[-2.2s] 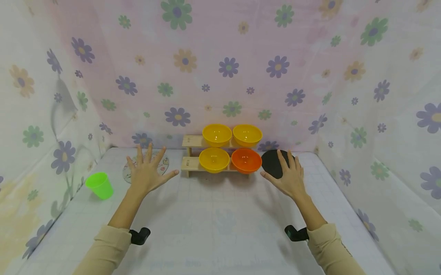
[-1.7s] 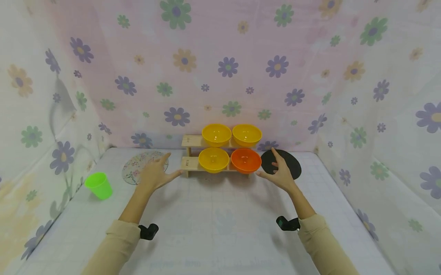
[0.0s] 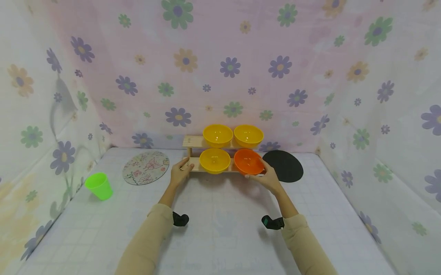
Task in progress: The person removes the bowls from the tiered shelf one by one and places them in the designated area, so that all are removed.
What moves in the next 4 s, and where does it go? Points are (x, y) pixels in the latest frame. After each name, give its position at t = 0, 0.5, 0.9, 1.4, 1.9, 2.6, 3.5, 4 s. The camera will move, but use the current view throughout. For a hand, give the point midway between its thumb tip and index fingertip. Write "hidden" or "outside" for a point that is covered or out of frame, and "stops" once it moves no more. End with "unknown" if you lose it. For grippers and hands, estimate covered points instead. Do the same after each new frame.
orange plastic bowl: (249, 162) (249, 167) (247, 177) (234, 189) (217, 195) (207, 198) stops
right hand: (256, 166) (258, 171) (255, 181) (243, 192) (225, 198) (216, 201) (235, 171) (231, 161)

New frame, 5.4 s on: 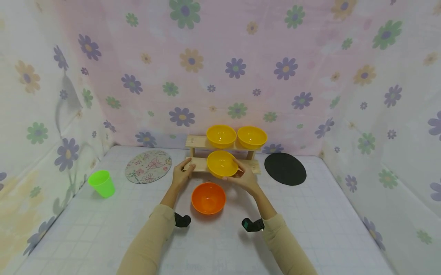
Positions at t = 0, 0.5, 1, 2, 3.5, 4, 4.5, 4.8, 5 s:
yellow plastic bowl: (223, 164) (228, 169) (237, 175) (245, 192) (242, 198) stops
right hand: (233, 167) (240, 172) (248, 179) (255, 196) (256, 192) (269, 158) (266, 143) (261, 141) (261, 141)

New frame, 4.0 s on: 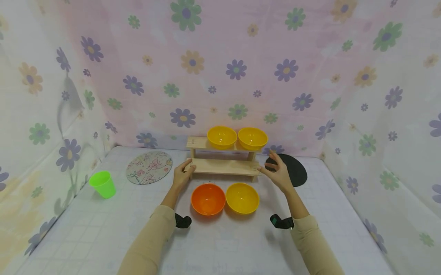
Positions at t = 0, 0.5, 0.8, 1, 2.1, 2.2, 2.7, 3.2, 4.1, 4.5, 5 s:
yellow plastic bowl: (253, 139) (253, 139) (253, 139) (252, 139) (254, 142) (254, 143) (255, 151) (256, 160) (268, 178) (272, 186) (277, 193)
right hand: (270, 159) (266, 144) (262, 142) (261, 142) (264, 145) (264, 147) (266, 155) (267, 164) (279, 183) (283, 190) (287, 198)

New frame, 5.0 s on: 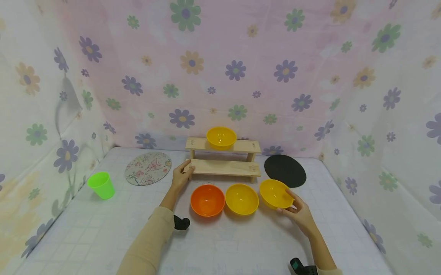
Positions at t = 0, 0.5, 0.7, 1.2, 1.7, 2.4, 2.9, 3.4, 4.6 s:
right hand: (287, 199) (287, 202) (286, 203) (285, 204) (286, 205) (288, 193) (280, 166) (254, 149) (230, 142)

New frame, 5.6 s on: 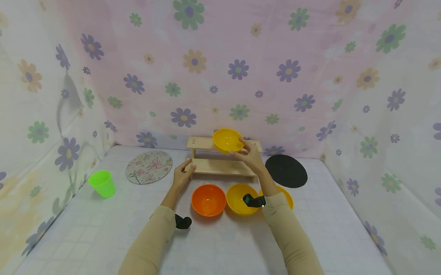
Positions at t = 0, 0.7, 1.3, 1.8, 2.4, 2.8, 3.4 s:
yellow plastic bowl: (228, 141) (245, 151) (262, 162) (279, 172) (300, 183) (308, 192) (309, 199)
right hand: (239, 145) (257, 156) (273, 168) (291, 178) (312, 189) (320, 198) (322, 205)

